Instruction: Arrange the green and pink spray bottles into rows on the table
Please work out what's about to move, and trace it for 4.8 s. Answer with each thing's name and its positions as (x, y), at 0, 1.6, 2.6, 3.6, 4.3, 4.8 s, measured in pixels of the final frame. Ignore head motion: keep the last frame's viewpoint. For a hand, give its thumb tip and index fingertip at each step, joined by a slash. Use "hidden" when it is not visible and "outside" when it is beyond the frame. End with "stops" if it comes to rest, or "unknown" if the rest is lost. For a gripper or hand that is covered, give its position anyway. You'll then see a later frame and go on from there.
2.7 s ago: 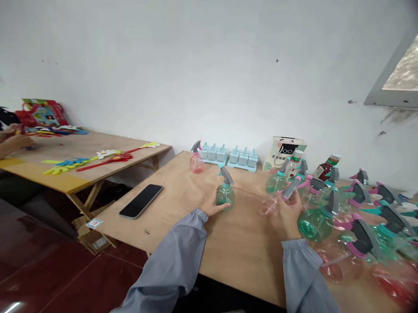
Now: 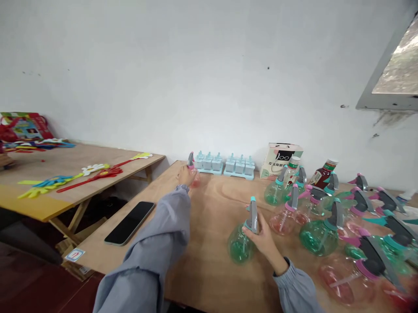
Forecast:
pink spray bottle: (193, 175) hidden (213, 220) (218, 226) (226, 244) (232, 246)
green spray bottle: (243, 239) (247, 247) (278, 242) (287, 249) stops
right hand: (242, 226)/(246, 208) (256, 221)/(254, 213) (278, 232)/(282, 223) (286, 237)/(286, 224) (286, 238)/(287, 227) (286, 238)/(284, 231)

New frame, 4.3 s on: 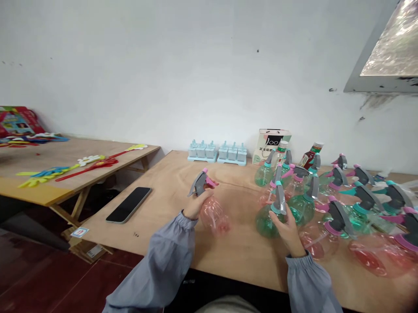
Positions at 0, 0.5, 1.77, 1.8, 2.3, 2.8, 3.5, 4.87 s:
pink spray bottle: (212, 211) (216, 212) (213, 222) (214, 221) (208, 212) (216, 213) (224, 220) (182, 178)
left hand: (212, 189)/(212, 183) (214, 187)/(211, 184) (216, 187)/(217, 191) (215, 186)/(216, 192) (209, 182)/(209, 177) (206, 181)/(208, 183) (216, 187)/(224, 193) (187, 181)/(174, 173)
right hand: (269, 210)/(271, 202) (269, 210)/(269, 205) (269, 210)/(268, 202) (269, 210)/(268, 203) (268, 213)/(286, 196) unknown

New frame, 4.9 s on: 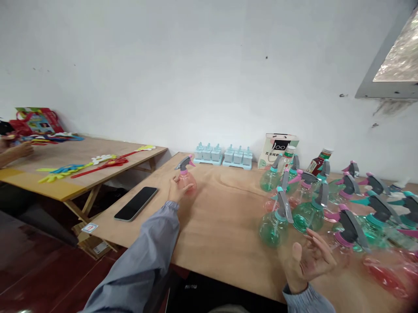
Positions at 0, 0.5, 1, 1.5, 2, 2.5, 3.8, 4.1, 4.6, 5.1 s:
pink spray bottle: (187, 180) (190, 168) (191, 161) stops
green spray bottle: (274, 225) (274, 225) (268, 220) (237, 213) (226, 206) (231, 206) stops
left hand: (192, 183)/(179, 175) (193, 172)/(184, 167) (193, 166)/(188, 165) (222, 197)/(233, 188) (233, 199)/(225, 181) (234, 182)/(231, 175) (221, 187)/(223, 184) (224, 191)/(226, 186) (219, 189)/(221, 183) (219, 189)/(219, 186)
right hand: (294, 239)/(312, 241) (275, 228)/(295, 217) (263, 229)/(276, 216) (233, 222)/(240, 202) (220, 222)/(231, 196) (226, 221)/(238, 196) (250, 209)/(251, 197) (270, 204)/(285, 199) (272, 205)/(285, 199) (260, 213)/(267, 202)

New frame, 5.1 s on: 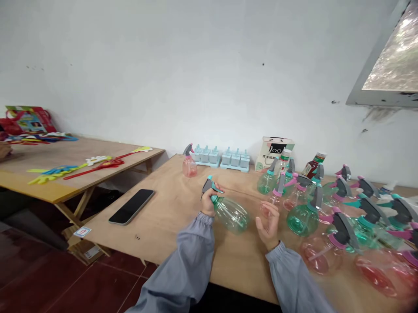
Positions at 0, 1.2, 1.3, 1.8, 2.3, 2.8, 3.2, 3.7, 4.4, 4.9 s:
green spray bottle: (228, 210) (182, 173) stops
pink spray bottle: (272, 203) (254, 201) (251, 202) (235, 208) (217, 206) (223, 210) (221, 217) (224, 212) (223, 214) (170, 207)
green spray bottle: (266, 181) (266, 181) (266, 181) (266, 181) (267, 181) (263, 186) (256, 203) (255, 205) stops
left hand: (217, 191)/(217, 188) (189, 177)/(174, 168) (187, 177)/(171, 169) (244, 202)/(235, 180) (221, 182)/(219, 177) (220, 192)/(219, 190) (218, 194)/(219, 189) (218, 192)/(218, 188) (220, 190)/(222, 186) (178, 183)/(175, 176)
right hand: (258, 215)/(264, 205) (243, 208)/(261, 194) (240, 210)/(257, 195) (228, 221)/(240, 200) (264, 185)/(278, 180) (256, 192)/(272, 185) (252, 212)/(265, 198) (251, 215)/(264, 201) (249, 216)/(262, 201) (249, 217)/(261, 201)

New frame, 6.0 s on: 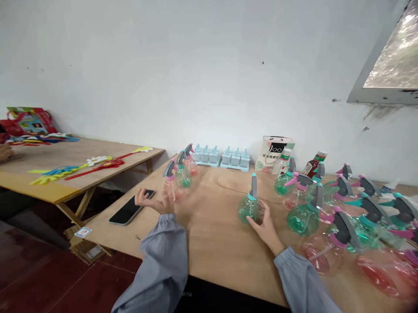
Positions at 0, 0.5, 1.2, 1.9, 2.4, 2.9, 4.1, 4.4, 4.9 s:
green spray bottle: (250, 207) (254, 213) (224, 203) (214, 209) (213, 211) (213, 206) (219, 222) stops
pink spray bottle: (325, 250) (325, 250) (325, 250) (292, 239) (274, 233) (253, 210) stops
left hand: (166, 185)/(148, 184) (267, 219)/(253, 185) (232, 197)/(228, 191) (206, 200)/(209, 196) (224, 203)/(218, 182) (222, 196)/(221, 177) (220, 187)/(221, 190) (220, 188)/(222, 190) (218, 187)/(220, 193)
right hand: (248, 216)/(258, 201) (245, 228)/(252, 212) (298, 267)/(301, 255) unknown

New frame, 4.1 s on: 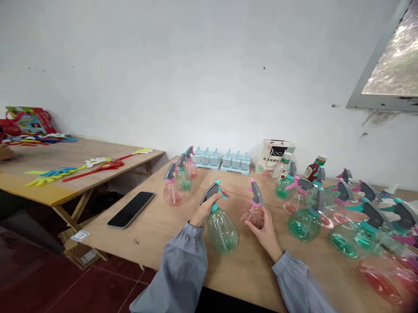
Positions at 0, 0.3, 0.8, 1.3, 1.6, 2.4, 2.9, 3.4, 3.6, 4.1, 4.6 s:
green spray bottle: (221, 226) (221, 227) (219, 228) (210, 226) (174, 220) (157, 212) (156, 207) stops
pink spray bottle: (254, 215) (254, 215) (254, 214) (254, 215) (254, 214) (253, 215) (251, 215) (246, 218) (246, 221) (224, 218) (232, 214)
green spray bottle: (305, 221) (305, 221) (305, 221) (305, 221) (305, 221) (305, 221) (305, 221) (305, 221) (305, 221) (305, 221) (273, 213)
left hand: (222, 191)/(222, 193) (222, 191)/(224, 194) (219, 191)/(222, 197) (224, 198)/(223, 198) (183, 197)/(178, 200) (165, 199)/(149, 204) (163, 195)/(147, 193) (201, 201)/(192, 190) (259, 217)/(237, 185) (229, 192)/(225, 180) (231, 193)/(234, 185)
right hand: (247, 220)/(258, 205) (247, 220)/(258, 205) (247, 220)/(258, 205) (247, 220)/(258, 206) (247, 220)/(258, 206) (246, 221)/(257, 206) (245, 223)/(254, 208) (238, 232)/(251, 215) (238, 235)/(248, 216) (310, 217)/(335, 213) (270, 211)/(281, 204)

